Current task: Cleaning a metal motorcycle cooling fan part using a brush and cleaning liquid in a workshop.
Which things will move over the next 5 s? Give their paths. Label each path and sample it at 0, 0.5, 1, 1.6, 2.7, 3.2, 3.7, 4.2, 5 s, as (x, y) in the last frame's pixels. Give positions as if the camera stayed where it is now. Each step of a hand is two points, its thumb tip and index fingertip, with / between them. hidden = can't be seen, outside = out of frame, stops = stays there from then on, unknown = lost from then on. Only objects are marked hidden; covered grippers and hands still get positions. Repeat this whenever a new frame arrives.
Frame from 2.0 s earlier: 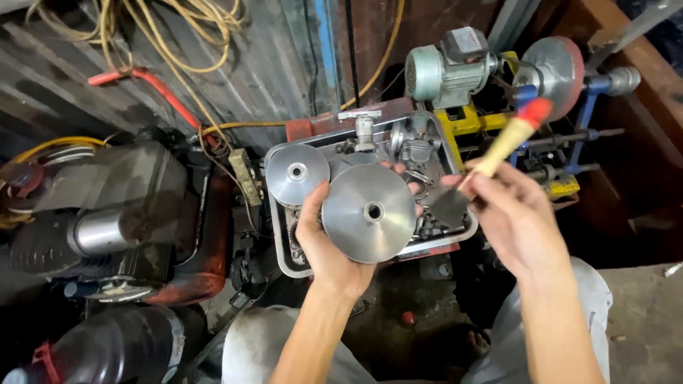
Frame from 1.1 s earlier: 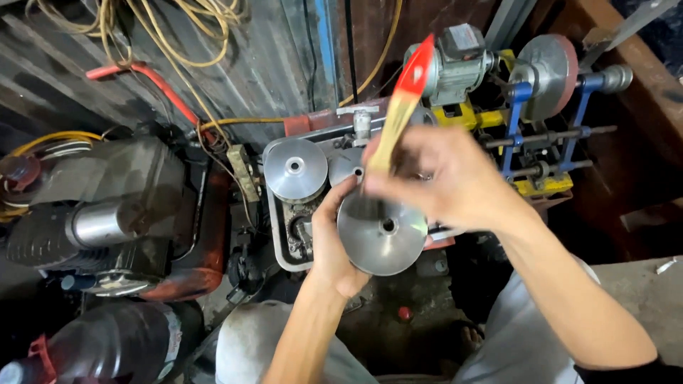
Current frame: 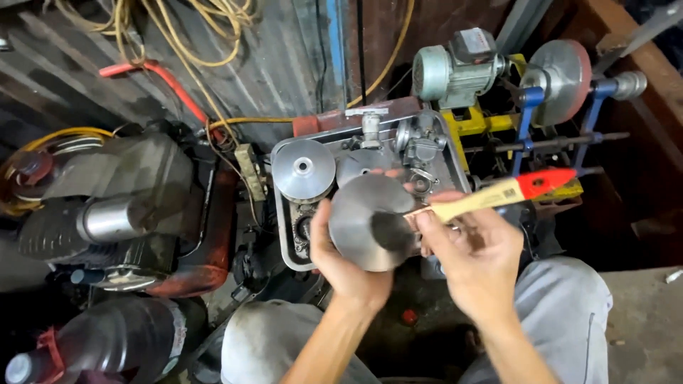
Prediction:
round finned metal cooling fan disc: (374, 223) (388, 235) (402, 246) (400, 242) (388, 242) (370, 223) (379, 229) (399, 241) (387, 241)
wooden paintbrush with red-tipped handle: (475, 201) (434, 187) (424, 185) (448, 152) (429, 186) (457, 196) (446, 189) (423, 157) (389, 194)
left hand: (327, 204)/(381, 175) (351, 199)/(379, 198) (345, 188)/(414, 191) (339, 187)/(404, 191) (325, 193)/(399, 185) (314, 213)/(368, 172) (328, 213)/(369, 185) (323, 198)/(389, 175) (325, 186)/(400, 192)
right hand: (424, 214)/(430, 199) (395, 215)/(397, 199) (399, 218)/(397, 207) (402, 204)/(400, 187) (402, 224)/(400, 205) (415, 222)/(420, 209) (403, 209)/(407, 196) (387, 192)/(389, 177) (380, 235)/(369, 219)

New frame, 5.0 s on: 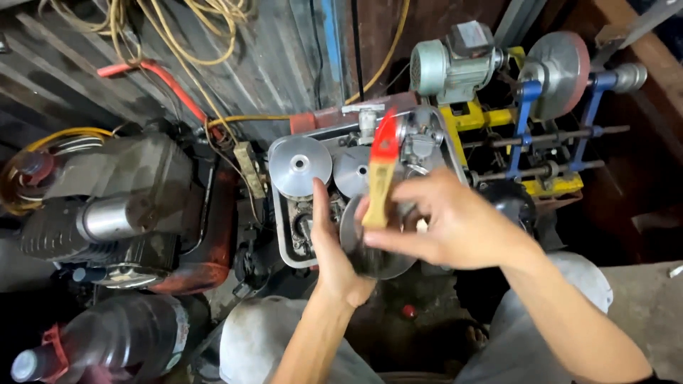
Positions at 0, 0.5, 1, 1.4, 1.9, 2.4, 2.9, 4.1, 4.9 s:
round finned metal cooling fan disc: (379, 237) (374, 230) (352, 216) (355, 217) (382, 200) (386, 215) (384, 216) (385, 213) (387, 219)
wooden paintbrush with red-tipped handle: (379, 190) (390, 181) (437, 199) (467, 178) (491, 174) (467, 166) (480, 178) (489, 235) (486, 243)
left hand: (317, 181)/(392, 187) (313, 189)/(377, 184) (309, 215)/(345, 168) (311, 218)/(338, 170) (348, 192)/(361, 173) (338, 185)/(415, 192) (335, 190)/(403, 184) (344, 191)/(392, 211) (348, 191)/(396, 206)
right hand: (370, 231)/(359, 214) (374, 222)/(367, 201) (404, 223)/(405, 205) (415, 204)/(418, 186) (469, 190)/(465, 168) (418, 193)/(419, 171) (420, 203)/(415, 196) (416, 239)/(419, 231) (435, 228)/(428, 227)

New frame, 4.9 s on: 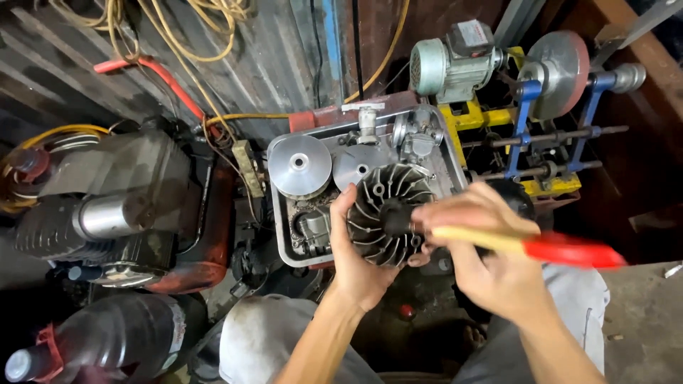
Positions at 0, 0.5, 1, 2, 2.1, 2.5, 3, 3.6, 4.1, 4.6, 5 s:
round finned metal cooling fan disc: (391, 214) (388, 213) (393, 215) (394, 222) (396, 221) (399, 223) (402, 228) (409, 231) (402, 225) (397, 222) (395, 224)
wooden paintbrush with red-tipped handle: (491, 239) (514, 268) (479, 305) (523, 251) (529, 303) (533, 311) (505, 272) (579, 258) (552, 231) (543, 236) (477, 307)
left hand: (351, 186)/(399, 202) (343, 190)/(398, 197) (347, 186)/(406, 187) (355, 190)/(420, 198) (352, 191)/(412, 185) (354, 191)/(411, 191) (364, 193)/(417, 200) (371, 196)/(445, 212) (360, 198)/(440, 207) (351, 196)/(433, 202) (349, 198)/(410, 196)
right hand: (439, 223)/(432, 223) (440, 254)/(432, 264) (428, 275)/(415, 284) (461, 236)/(447, 239) (457, 283)/(439, 285) (445, 291)/(437, 275) (436, 271)/(435, 266) (491, 230)/(492, 238) (489, 198)/(475, 219) (486, 193)/(482, 203) (420, 260)/(415, 243)

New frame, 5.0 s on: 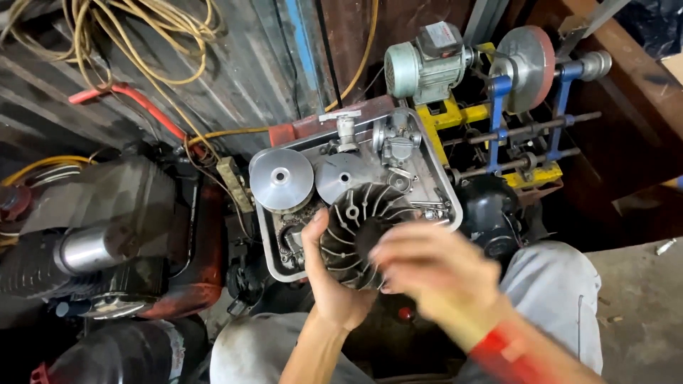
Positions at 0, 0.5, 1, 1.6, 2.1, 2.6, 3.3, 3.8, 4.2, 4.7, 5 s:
wooden paintbrush with red-tipped handle: (454, 311) (510, 239) (496, 238) (456, 280) (494, 260) (489, 241) (465, 268) (492, 234) (486, 246) (506, 259) (505, 228)
left hand: (320, 213)/(381, 205) (321, 212)/(403, 210) (329, 211)/(400, 212) (322, 214)/(384, 218) (332, 220)/(395, 221) (333, 216)/(388, 248) (319, 219)/(387, 207) (321, 212)/(395, 227) (327, 210)/(402, 225) (327, 213)/(399, 226) (324, 213)/(401, 217)
right hand: (397, 269)/(389, 252) (459, 216)/(441, 215) (438, 215)/(432, 216) (413, 266)/(393, 266) (420, 259)/(426, 254) (417, 245)/(420, 233) (405, 257)/(397, 252) (428, 235)/(420, 232) (430, 245)/(414, 243) (460, 236)/(428, 244) (438, 233)/(430, 232)

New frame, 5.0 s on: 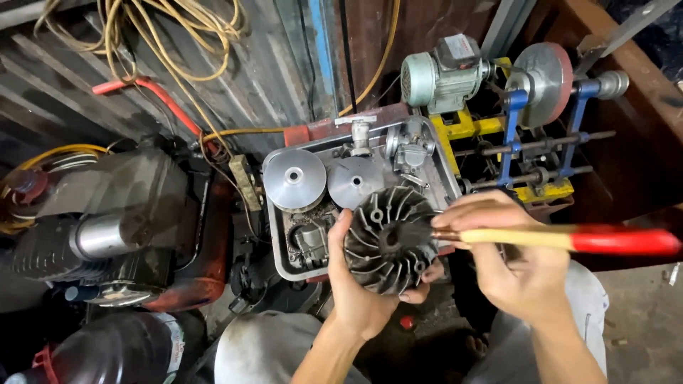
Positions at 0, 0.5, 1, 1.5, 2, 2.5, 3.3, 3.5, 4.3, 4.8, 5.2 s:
round finned metal cooling fan disc: (392, 239) (400, 241) (396, 238) (395, 238) (397, 241) (390, 239) (400, 239) (399, 229) (429, 223) (425, 216) (404, 220)
wooden paintbrush with red-tipped handle: (528, 237) (548, 272) (506, 306) (528, 247) (540, 275) (503, 302) (510, 206) (458, 195) (469, 192) (466, 185) (457, 181)
left hand: (346, 212)/(420, 221) (355, 211)/(427, 220) (348, 212)/(406, 203) (350, 212)/(421, 220) (352, 213)/(424, 211) (339, 215)/(406, 207) (356, 218)/(407, 205) (364, 214)/(364, 192) (416, 263)/(393, 289) (391, 176)/(428, 178) (362, 191)/(399, 179)
right hand: (458, 238)/(452, 236) (481, 260)/(465, 264) (446, 293)/(432, 283) (471, 238)/(458, 240) (461, 258)/(456, 264) (433, 277)/(428, 280) (469, 235)/(455, 212) (443, 214)/(431, 209) (465, 199)/(449, 199) (458, 197)/(443, 199) (436, 203)/(428, 191)

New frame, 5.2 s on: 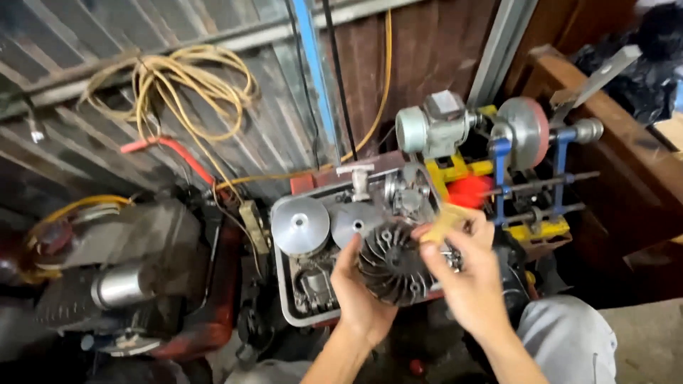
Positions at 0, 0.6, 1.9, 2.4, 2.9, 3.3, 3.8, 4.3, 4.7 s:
round finned metal cooling fan disc: (397, 262) (377, 253) (380, 265) (377, 264) (387, 265) (388, 265) (377, 267) stops
wooden paintbrush with red-tipped handle: (440, 226) (461, 269) (475, 276) (456, 296) (479, 265) (477, 282) (464, 293) (481, 268) (465, 289)
left hand: (357, 236)/(390, 224) (333, 241)/(372, 211) (345, 251)/(380, 223) (339, 252)/(368, 224) (348, 250)/(365, 238) (350, 251)/(375, 229) (344, 251)/(380, 225) stops
right hand: (422, 247)/(416, 235) (416, 260)/(411, 256) (430, 266)/(424, 261) (413, 290)/(405, 285) (433, 264)/(429, 258) (428, 274)/(423, 271) (422, 286)/(413, 286) (428, 262)/(427, 256) (419, 273)/(416, 275)

